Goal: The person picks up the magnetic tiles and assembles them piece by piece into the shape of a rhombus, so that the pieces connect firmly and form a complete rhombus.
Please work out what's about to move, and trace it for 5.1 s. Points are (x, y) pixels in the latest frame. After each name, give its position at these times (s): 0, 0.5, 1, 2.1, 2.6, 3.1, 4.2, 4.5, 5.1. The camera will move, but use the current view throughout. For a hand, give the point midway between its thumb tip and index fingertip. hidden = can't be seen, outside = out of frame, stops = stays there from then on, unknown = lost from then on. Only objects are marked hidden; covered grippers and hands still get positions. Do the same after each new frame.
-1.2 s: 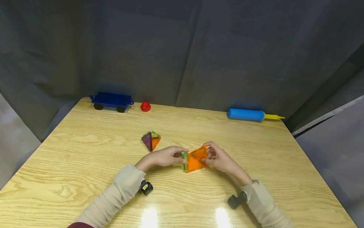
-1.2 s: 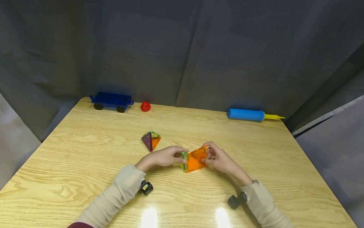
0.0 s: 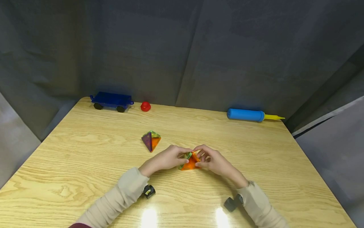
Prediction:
purple, orange and green magnetic tile pyramid: (151, 140) (151, 140) (151, 140) (151, 140) (151, 140) (151, 140) (154, 143) (161, 148) (171, 153)
left hand: (196, 154) (196, 154) (196, 154) (198, 159) (199, 158) (190, 145) (160, 137) (167, 142) (177, 147)

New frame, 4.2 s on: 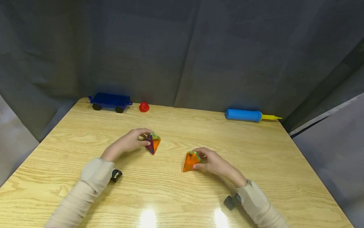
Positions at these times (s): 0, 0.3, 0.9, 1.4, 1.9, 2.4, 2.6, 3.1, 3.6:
orange and green magnetic tile assembly: (192, 161) (191, 161) (191, 154) (189, 153) (188, 153) (187, 154) (187, 154) (186, 153) hidden
purple, orange and green magnetic tile pyramid: (152, 142) (159, 148) (169, 153) (173, 153) (175, 154) (175, 154) (176, 154) (175, 154) hidden
left hand: (158, 137) (165, 141) (175, 146) (180, 147) stops
right hand: (197, 158) (197, 158) (197, 152) (196, 151) (194, 151) (195, 151) (195, 150) (192, 148) unknown

